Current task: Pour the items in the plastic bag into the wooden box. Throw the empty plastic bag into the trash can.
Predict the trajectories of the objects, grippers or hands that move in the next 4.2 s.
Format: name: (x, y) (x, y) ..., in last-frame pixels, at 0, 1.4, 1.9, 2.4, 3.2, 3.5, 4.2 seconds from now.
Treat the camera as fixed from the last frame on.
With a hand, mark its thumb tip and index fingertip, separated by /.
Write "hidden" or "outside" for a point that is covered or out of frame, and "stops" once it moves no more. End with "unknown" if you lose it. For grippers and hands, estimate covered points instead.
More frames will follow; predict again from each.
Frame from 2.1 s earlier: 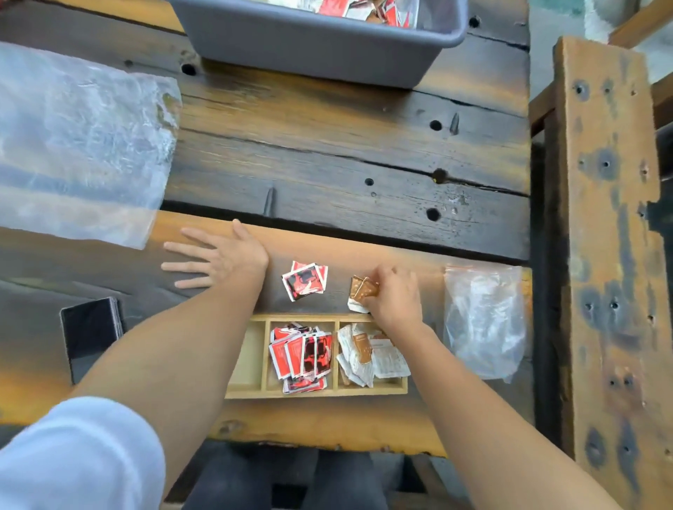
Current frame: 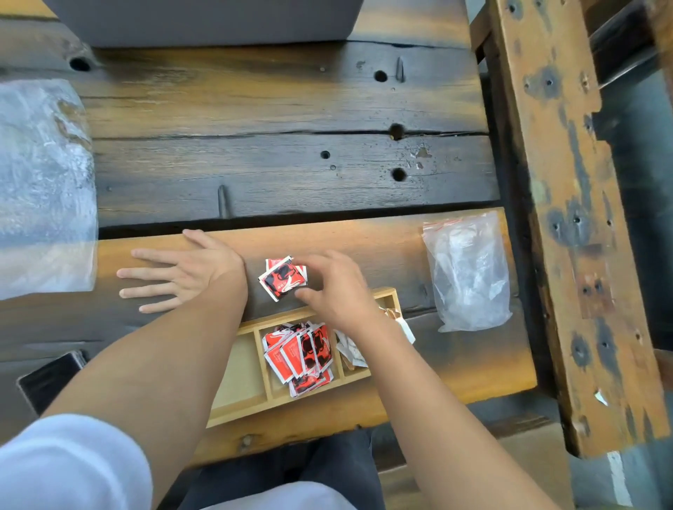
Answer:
red and black sachets: (283, 278) (297, 284) (301, 337) (318, 340) stops
small clear plastic bag: (467, 271) (467, 271) (467, 271) (467, 271) (470, 276) (509, 298) (542, 309)
left hand: (188, 234)/(140, 258) (190, 232)/(146, 254) (183, 232)/(136, 255) (199, 246)/(145, 258) (485, 317)/(457, 309) (526, 331)/(525, 319) (554, 305)/(527, 295)
right hand: (298, 289)/(293, 262) (295, 281)/(303, 263) (306, 365)/(298, 351) (383, 381)/(371, 366) (503, 314)/(502, 291) (540, 323)/(529, 318) (554, 320)/(547, 323)

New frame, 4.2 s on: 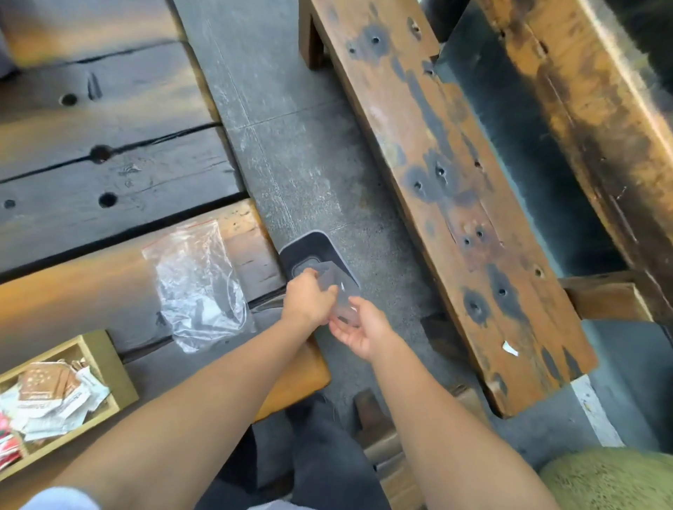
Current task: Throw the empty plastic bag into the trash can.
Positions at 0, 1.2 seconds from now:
small clear plastic bag: (334, 291) (304, 288)
small clear plastic bag: (198, 286) (242, 274)
left hand: (334, 286)/(318, 280) (227, 303)/(211, 281)
right hand: (344, 301)/(341, 305) (251, 311)/(247, 300)

